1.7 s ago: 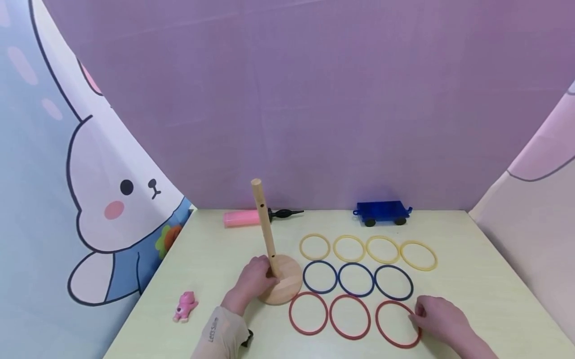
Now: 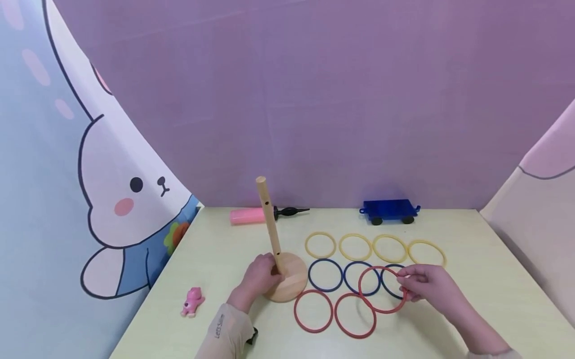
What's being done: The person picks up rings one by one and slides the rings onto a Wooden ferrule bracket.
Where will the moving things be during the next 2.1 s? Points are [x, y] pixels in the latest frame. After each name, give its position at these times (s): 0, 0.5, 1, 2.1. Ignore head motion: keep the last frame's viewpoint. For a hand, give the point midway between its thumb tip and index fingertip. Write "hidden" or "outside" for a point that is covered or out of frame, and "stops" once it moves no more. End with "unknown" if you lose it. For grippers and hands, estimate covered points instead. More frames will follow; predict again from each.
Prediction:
red plastic ring: [383, 289] [372, 276] [368, 267] [349, 250]
right hand: [396, 280] [388, 267] [385, 259] [366, 238]

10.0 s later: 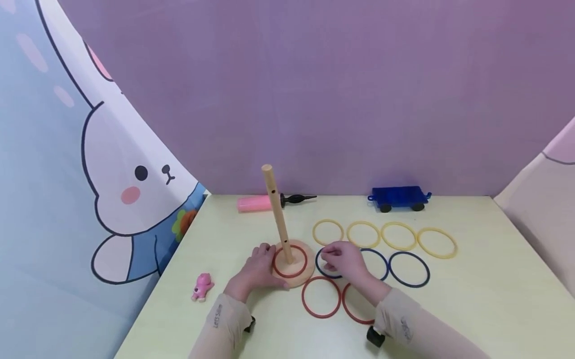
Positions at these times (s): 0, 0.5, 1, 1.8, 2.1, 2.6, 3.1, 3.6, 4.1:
red plastic ring: [362, 302] [362, 302] [363, 303] [368, 309] [368, 307] [365, 295] [355, 277] [344, 260] [327, 249]
right hand: [321, 255] [355, 276] [377, 294] [380, 302] [383, 301] [379, 288] [370, 268] [361, 251] [343, 239]

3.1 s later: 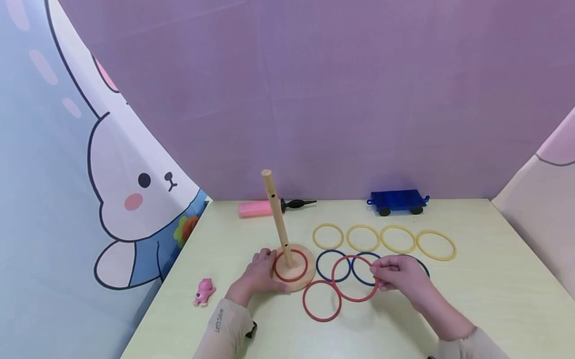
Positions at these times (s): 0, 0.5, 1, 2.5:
red plastic ring: [355, 278] [343, 261] [326, 251] [279, 202]
right hand: [369, 269] [360, 252] [342, 241] [298, 191]

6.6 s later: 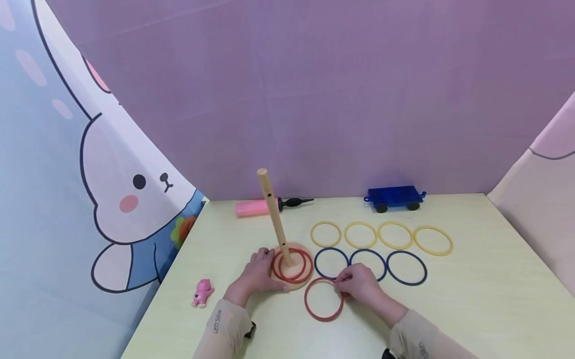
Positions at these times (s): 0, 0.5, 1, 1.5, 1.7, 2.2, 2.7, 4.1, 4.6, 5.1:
red plastic ring: [324, 299] [320, 282] [308, 267] [295, 256] [292, 244] [279, 212] [273, 184] [290, 243] [291, 264] [290, 261]
right hand: [334, 288] [331, 272] [321, 256] [311, 244] [308, 235] [298, 202] [294, 177] [304, 239] [307, 256] [332, 258]

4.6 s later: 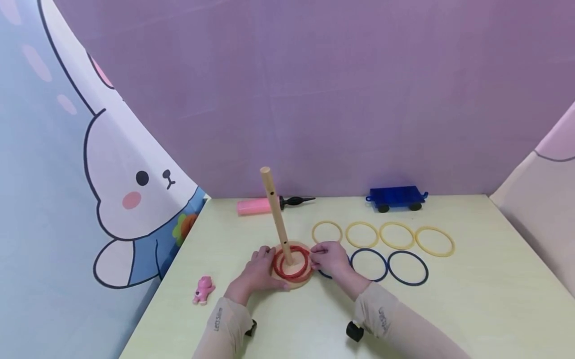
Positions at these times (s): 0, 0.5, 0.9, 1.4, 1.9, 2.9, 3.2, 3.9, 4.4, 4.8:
blue plastic ring: [408, 267] [408, 267] [408, 267] [408, 267] [407, 267] [410, 280] [403, 283] [372, 269] [347, 263] [327, 256]
right hand: [309, 255] [333, 258] [359, 264] [408, 267] [428, 275] [428, 282] [420, 284] [388, 267] [363, 257] [344, 248]

